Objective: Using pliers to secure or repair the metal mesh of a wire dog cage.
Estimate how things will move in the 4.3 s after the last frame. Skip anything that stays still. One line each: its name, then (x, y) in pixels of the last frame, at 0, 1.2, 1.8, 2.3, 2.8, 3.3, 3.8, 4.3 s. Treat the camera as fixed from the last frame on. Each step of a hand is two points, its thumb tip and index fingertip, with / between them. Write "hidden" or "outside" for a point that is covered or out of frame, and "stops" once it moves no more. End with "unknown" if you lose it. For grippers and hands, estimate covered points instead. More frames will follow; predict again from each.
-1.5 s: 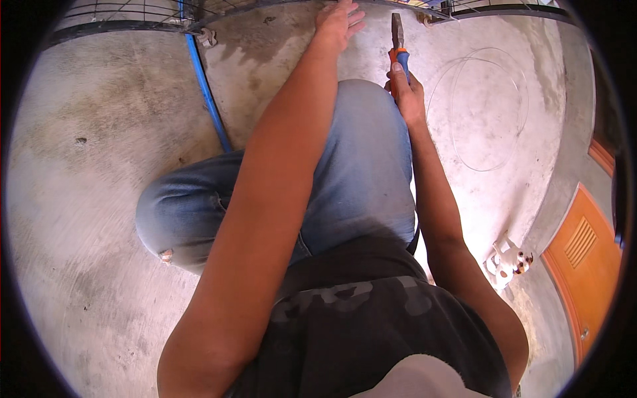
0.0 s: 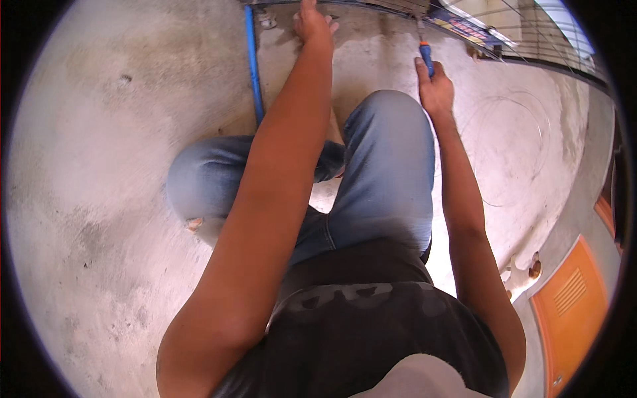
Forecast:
pliers with orange and blue handles: (424, 46) (425, 60) (420, 44) (429, 37) (429, 66) (461, 84) (449, 64) (446, 55)
left hand: (313, 1)/(306, 5) outside outside outside (348, 24)/(350, 29) (409, 10)/(405, 19) (408, 14)/(408, 20) (436, 42)/(442, 50)
right hand: (418, 61)/(426, 73) (420, 75)/(427, 83) (414, 59)/(420, 74) (422, 56)/(425, 70) (430, 97)/(429, 87) (463, 117)/(465, 111) (462, 90)/(459, 80) (459, 81)/(458, 74)

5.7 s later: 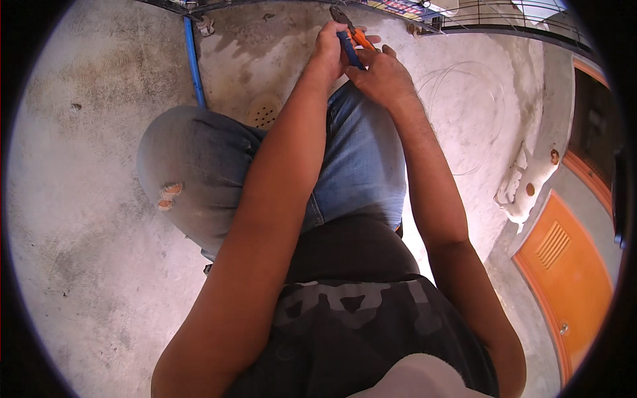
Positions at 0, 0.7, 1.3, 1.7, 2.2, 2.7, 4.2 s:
pliers with orange and blue handles: (351, 35) (358, 36) (362, 30) (360, 28) (373, 31) (370, 32) (366, 28)
left hand: (343, 22)/(367, 30) (348, 21)/(358, 30) (351, 14)/(356, 26) (350, 13)/(374, 21) (358, 12)/(375, 21) (351, 9)/(377, 24) (351, 3)/(389, 11)
right hand: (351, 70)/(357, 54) (392, 58)/(384, 53) (393, 51)/(386, 46) (389, 51)/(384, 45) (380, 72)/(402, 57) (372, 62)/(373, 66) (374, 35)/(362, 39)

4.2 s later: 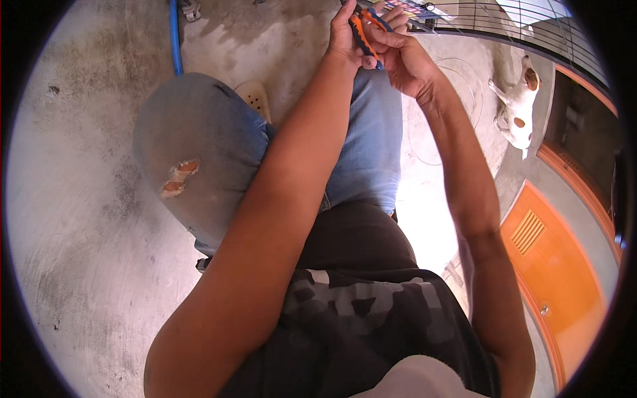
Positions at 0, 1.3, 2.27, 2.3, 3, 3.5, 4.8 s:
pliers with orange and blue handles: (363, 22) (356, 30) (354, 21) (352, 20) (356, 26) (350, 24) (348, 32)
left hand: outside/(386, 5) (359, 23)/(374, 15) (348, 2)/(357, 9) (350, 1)/(358, 10) (353, 12)/(375, 4) outside/(362, 9) (361, 12)/(351, 26)
right hand: (374, 30)/(360, 33) (373, 49)/(381, 43) (369, 38)/(380, 30) (369, 39)/(380, 32) (376, 42)/(381, 34) (365, 64)/(378, 47) (341, 48)/(333, 47)

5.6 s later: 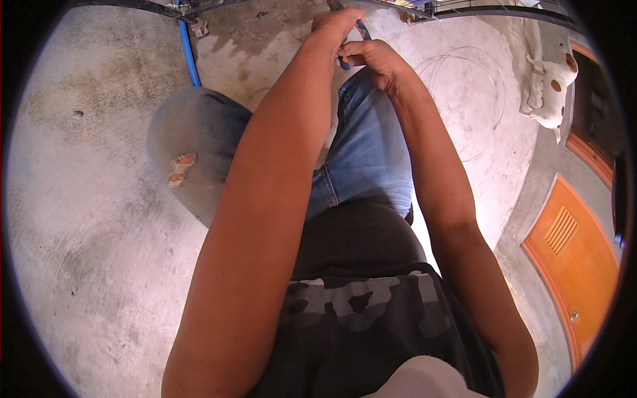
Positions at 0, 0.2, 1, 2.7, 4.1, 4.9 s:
pliers with orange and blue handles: (355, 28) (348, 30) (345, 35) (342, 28) (354, 23) (358, 26)
right hand: (338, 48)/(337, 50) (329, 47)/(328, 49) (336, 38)/(328, 39) (373, 24)/(376, 11) (389, 25)/(395, 17) (386, 30)/(384, 18)

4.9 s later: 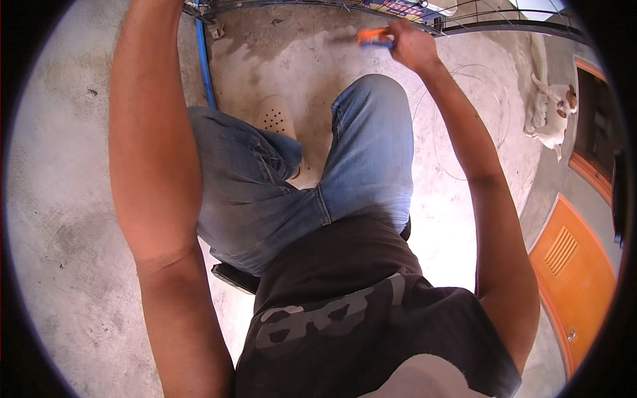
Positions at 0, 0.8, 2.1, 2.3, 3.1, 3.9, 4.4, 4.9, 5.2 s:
pliers with orange and blue handles: (364, 38) (374, 20) (377, 58) (376, 38) (385, 67) (408, 121) stops
left hand: outside outside outside outside outside outside (270, 2)/(255, 5) (440, 91)/(435, 92) (419, 99)/(415, 99)
right hand: (391, 42)/(391, 31) (394, 29)/(404, 26) (392, 54)/(403, 46) (384, 50)/(395, 44) (381, 79)/(394, 80) (404, 127)/(412, 130) (422, 97)/(413, 97) (464, 55)/(457, 55) (455, 59)/(441, 61)

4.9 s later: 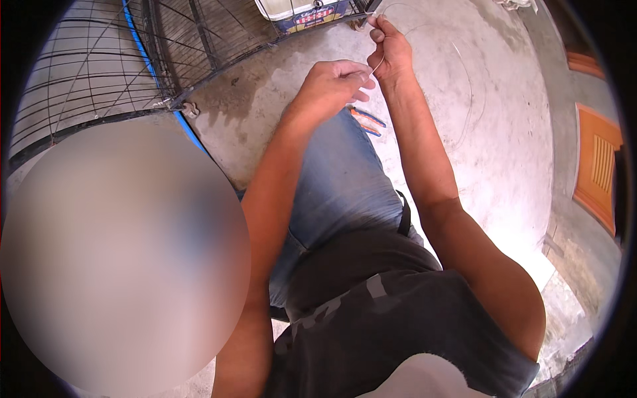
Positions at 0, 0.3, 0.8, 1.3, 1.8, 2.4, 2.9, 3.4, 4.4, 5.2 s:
pliers with orange and blue handles: (360, 117) (360, 117) (350, 117) (359, 107) (375, 94) (347, 94) (325, 106) (305, 95) (290, 101) (289, 87)
loose coil of thin metal wire: (430, 72) (430, 81) (442, 107) (440, 132) (398, 96) (397, 99) (380, 93) (376, 96) (368, 107) (392, 113)
left hand: (365, 74)/(369, 75) (359, 92)/(360, 92) (320, 85)/(329, 90) (320, 66)/(321, 75) (323, 73)/(334, 66) (304, 78)/(317, 70) (281, 72)/(295, 64) (278, 81)/(292, 75) (266, 80)/(280, 70) (325, 87)/(319, 82)
right hand: (379, 16)/(372, 20) (378, 25)/(367, 36) (348, 129)/(351, 114) (368, 124)/(360, 116) (384, 106)/(370, 96) (380, 113)/(351, 91) (361, 118)/(341, 97) (335, 107)/(322, 94) (325, 103)/(322, 98) (318, 131)/(318, 124)

